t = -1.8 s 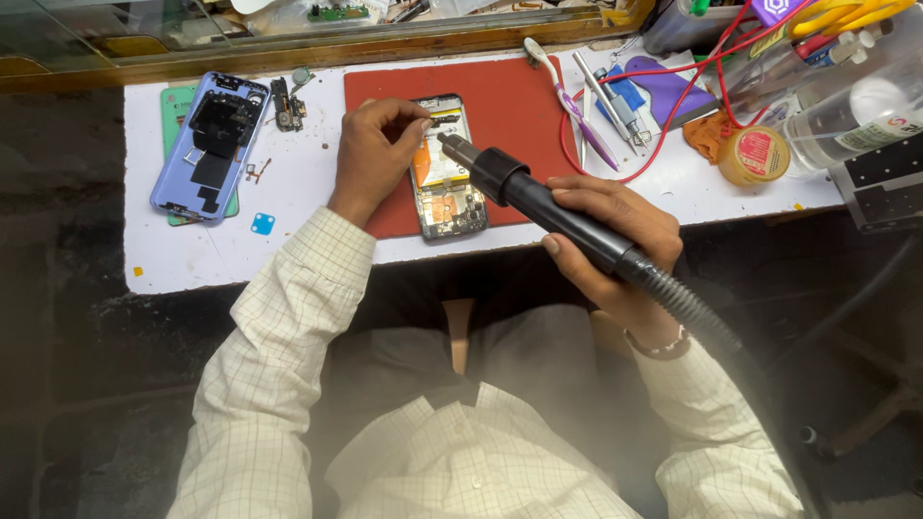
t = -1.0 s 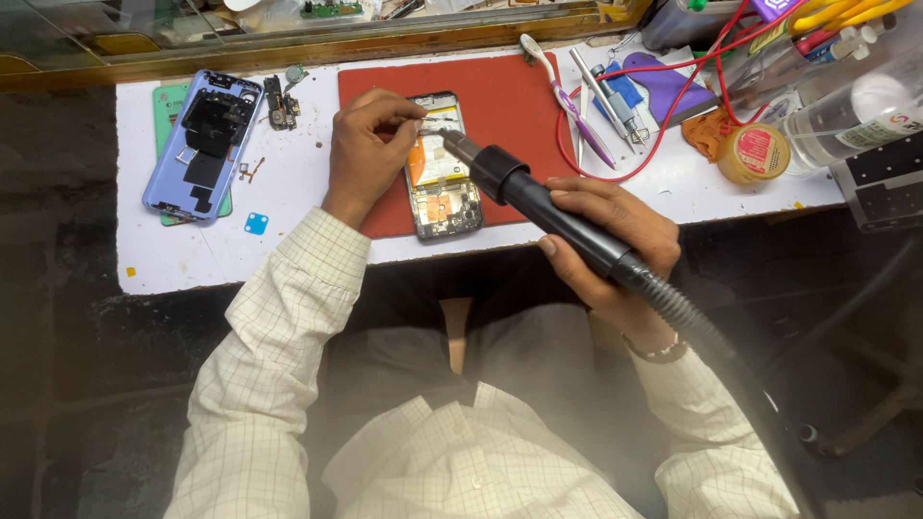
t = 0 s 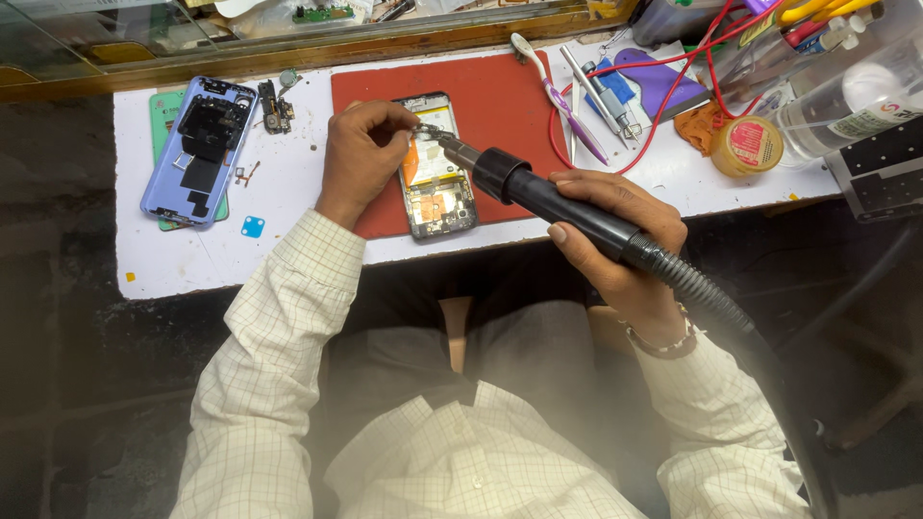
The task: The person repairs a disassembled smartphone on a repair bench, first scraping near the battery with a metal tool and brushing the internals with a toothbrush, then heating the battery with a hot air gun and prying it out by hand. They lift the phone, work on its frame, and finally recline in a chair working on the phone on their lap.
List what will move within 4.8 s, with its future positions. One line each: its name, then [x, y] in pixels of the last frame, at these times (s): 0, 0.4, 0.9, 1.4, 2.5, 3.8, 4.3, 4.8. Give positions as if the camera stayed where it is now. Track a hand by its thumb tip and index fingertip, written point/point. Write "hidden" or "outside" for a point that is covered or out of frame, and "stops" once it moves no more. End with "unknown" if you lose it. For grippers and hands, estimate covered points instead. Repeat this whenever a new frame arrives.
black hot air gun: [560, 209] [575, 203] [583, 199] [567, 211] [543, 218] [573, 202] stops
left hand: [404, 133]/[412, 126] [401, 131]/[411, 119] [406, 133]/[412, 120] [401, 125]/[407, 115] [401, 126]/[409, 117] [405, 129]/[414, 123] [414, 140]/[415, 130] [425, 147]/[415, 137]
right hand: [557, 231]/[565, 186] [566, 223]/[577, 180] [569, 217]/[581, 175] [556, 225]/[567, 181] [535, 236]/[544, 191] [557, 220]/[570, 177] stops

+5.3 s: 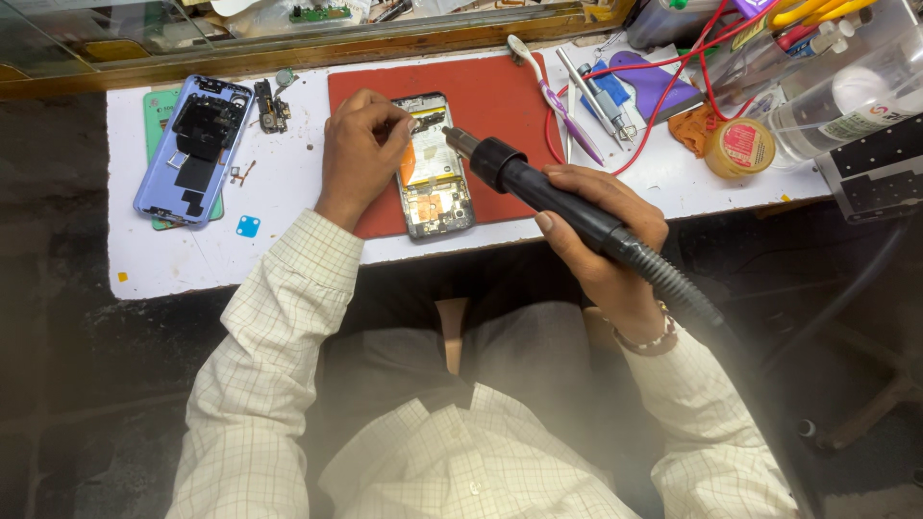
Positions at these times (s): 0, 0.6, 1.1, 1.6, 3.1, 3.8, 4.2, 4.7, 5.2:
left hand: [412, 123]/[406, 125] [399, 118]/[402, 115] [389, 117]/[397, 110] stops

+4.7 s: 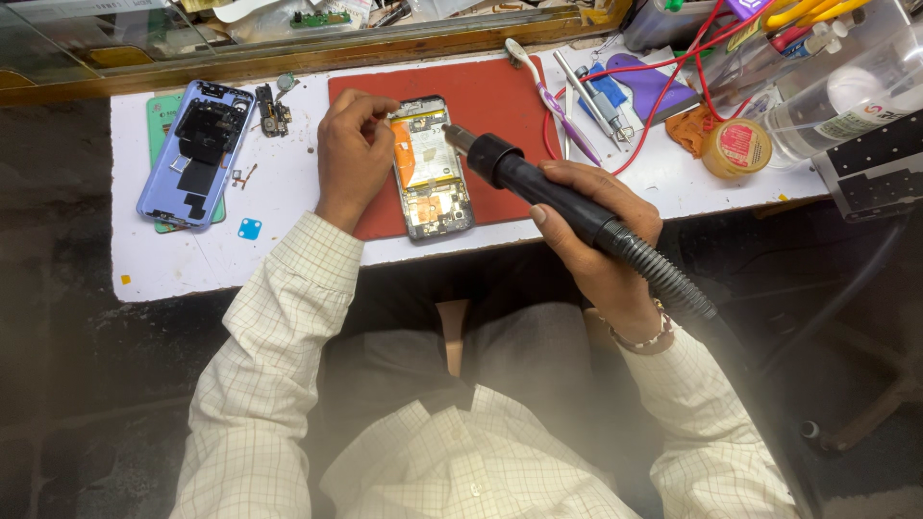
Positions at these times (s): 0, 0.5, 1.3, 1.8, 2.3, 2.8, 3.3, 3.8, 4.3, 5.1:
black hot air gun: [549, 196] [535, 205] [552, 193] [559, 191] [561, 200] [546, 212] [560, 206] [549, 208] [538, 213] [541, 206]
left hand: [383, 123]/[395, 110] [383, 123]/[395, 111] [385, 122]/[395, 111] [412, 135]/[409, 120] [403, 140]/[412, 139] [383, 131]/[401, 124] stops

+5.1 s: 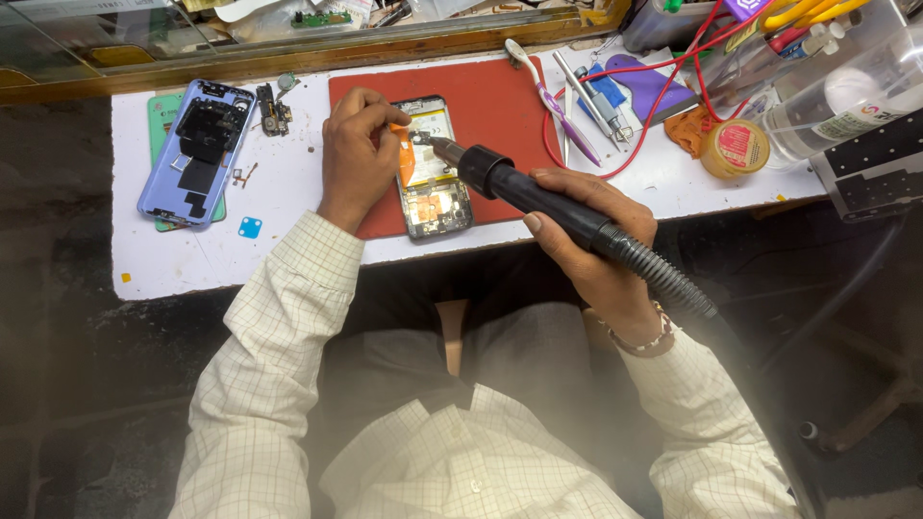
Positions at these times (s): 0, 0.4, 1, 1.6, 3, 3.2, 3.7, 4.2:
black hot air gun: [541, 205] [543, 205] [553, 202] [562, 198] hidden hidden hidden hidden
small black circuit board: [425, 138] [427, 140] [433, 140] [434, 145] [404, 143] stops
left hand: [384, 130]/[403, 123] [394, 133]/[411, 131] [406, 143]/[421, 140] [419, 151]/[430, 146] [377, 136]/[383, 119] stops
right hand: [530, 221]/[542, 177] [533, 220]/[544, 177] [540, 217]/[553, 174] [551, 214]/[564, 173] unknown

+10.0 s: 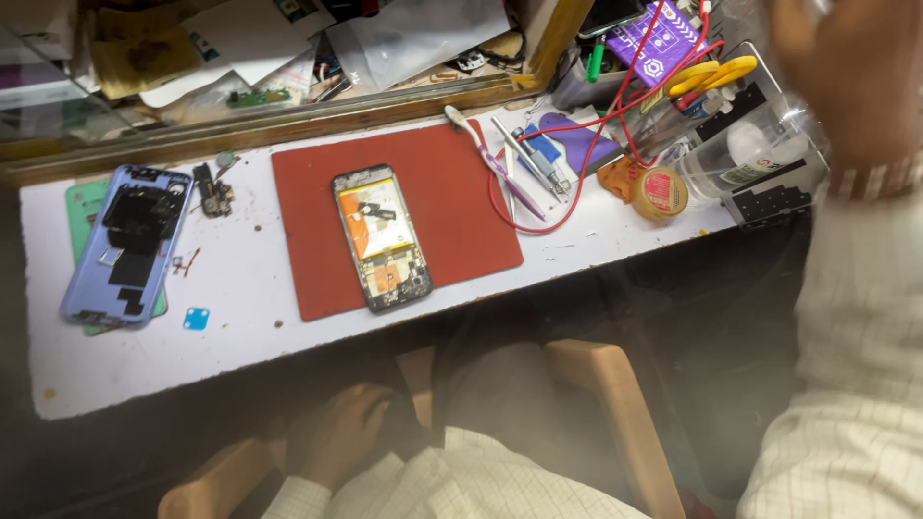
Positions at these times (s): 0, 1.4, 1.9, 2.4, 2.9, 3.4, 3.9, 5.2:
opened smartphone with exposed battery: [381, 238] [381, 238] [381, 238] [381, 238] [378, 223] [390, 202] [377, 143] [376, 171]
small black circuit board: [376, 212] [376, 212] [376, 212] [376, 212] [376, 212] [376, 212] [387, 135] [364, 112]
left hand: [384, 403]/[386, 391] [164, 393]/[172, 382] [180, 398]/[196, 388] [210, 408]/[212, 392] [310, 260]/[299, 236] [359, 161]/[334, 138] [381, 131]/[367, 73] [368, 119]/[388, 83]
right hand: [764, 37]/[770, 24] [587, 327]/[601, 288] [619, 322]/[620, 298] [598, 306]/[605, 293] [361, 253]/[419, 181] [385, 245]/[455, 165] [385, 195]/[430, 124] [426, 117]/[424, 105]

